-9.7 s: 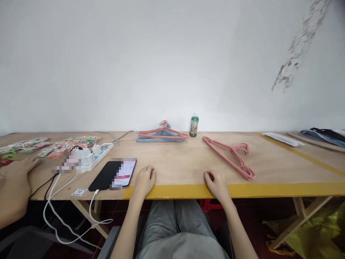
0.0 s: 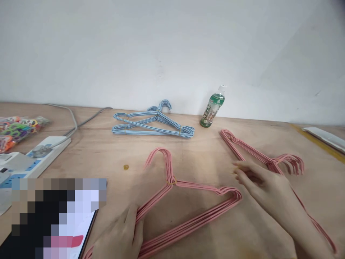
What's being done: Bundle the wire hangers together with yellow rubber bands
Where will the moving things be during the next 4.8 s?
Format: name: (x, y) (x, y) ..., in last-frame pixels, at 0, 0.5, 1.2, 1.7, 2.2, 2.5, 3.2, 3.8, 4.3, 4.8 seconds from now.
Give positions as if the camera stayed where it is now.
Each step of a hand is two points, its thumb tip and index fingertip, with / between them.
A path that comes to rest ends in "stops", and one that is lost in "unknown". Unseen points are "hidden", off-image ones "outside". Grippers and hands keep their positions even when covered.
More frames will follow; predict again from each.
pink wire hanger bundle: (174, 204) (170, 208) (175, 210) (181, 219) (189, 219) (190, 219) (192, 217) (196, 217) stops
yellow rubber band: (235, 166) (124, 162) (117, 168) stops
yellow rubber band: (172, 182) (172, 182) (172, 182) (182, 196) (190, 188) (191, 184) (193, 170) (195, 161) (193, 154) (187, 153)
left hand: (131, 222)/(135, 211) (135, 217)/(139, 215) (128, 226)/(139, 218) (136, 224)/(140, 218) (143, 221)/(151, 216) (145, 221)/(153, 217) (144, 224)/(155, 224) (146, 224)/(158, 219) (146, 227)/(161, 220) (147, 228)/(162, 220)
right hand: (240, 173)/(235, 167) (128, 162)/(127, 167) (186, 183)/(182, 185) (195, 195)/(186, 201) (199, 182)/(196, 185) (201, 173)/(195, 173) (202, 164)/(195, 163) (202, 157)/(190, 157) (192, 152)/(184, 152) (186, 152)/(175, 164)

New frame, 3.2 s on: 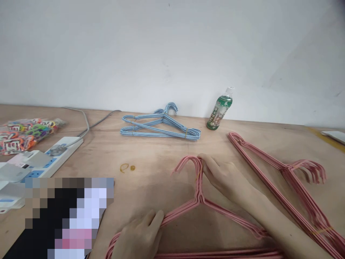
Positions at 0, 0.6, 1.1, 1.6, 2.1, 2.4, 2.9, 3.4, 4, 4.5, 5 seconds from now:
pink wire hanger bundle: (198, 222) (203, 222) (205, 222) (203, 223) (204, 221) (203, 220) (204, 221) (203, 219) (205, 221) (204, 221) (206, 223)
yellow rubber band: (199, 173) (201, 163) (199, 156) (193, 154) (186, 158) (181, 165) (179, 168) (189, 153) (188, 156) (183, 160) (181, 173)
left hand: (149, 225)/(160, 226) (152, 226)/(163, 222) (151, 229)/(166, 222) (152, 229)/(168, 223) (151, 228)/(167, 218) (152, 228)/(168, 219) (151, 227)/(168, 217) (149, 227)/(165, 217) (150, 227)/(166, 217) (150, 229)/(166, 222) (153, 230)/(168, 223)
right hand: (209, 167)/(201, 165) (209, 159)/(196, 159) (199, 153)/(190, 153) (192, 153)/(181, 165) (186, 159)/(184, 162) (183, 162)/(182, 166) (179, 172)/(183, 170) (186, 152)/(183, 153) (187, 156)/(181, 153) (183, 161)/(177, 161) (183, 177)/(175, 176)

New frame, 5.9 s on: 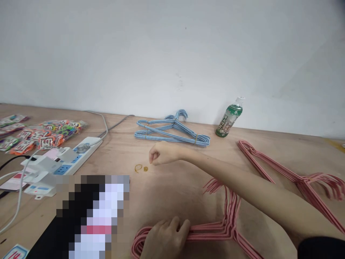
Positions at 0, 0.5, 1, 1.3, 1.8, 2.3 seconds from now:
pink wire hanger bundle: (224, 234) (224, 234) (201, 213) (198, 209) (212, 198) (218, 189)
left hand: (171, 231)/(184, 231) (171, 231)/(183, 231) (156, 216)/(165, 207) (160, 213)/(163, 206) (173, 211)/(175, 202) (174, 218)/(174, 196)
right hand: (158, 163)/(154, 167) (165, 156)/(159, 162) (250, 214)/(240, 194) (226, 199)/(220, 200) (242, 195)/(235, 198) (244, 187)/(253, 195)

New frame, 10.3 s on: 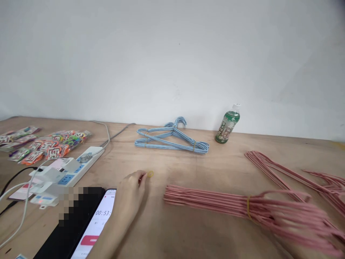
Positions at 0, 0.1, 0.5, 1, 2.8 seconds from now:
pink wire hanger bundle: hidden (245, 202) (235, 209) (206, 216) (192, 195)
left hand: (147, 175)/(148, 178) (146, 174)/(149, 177) (176, 195)/(176, 179) (168, 205)/(174, 205) (159, 198)/(164, 200)

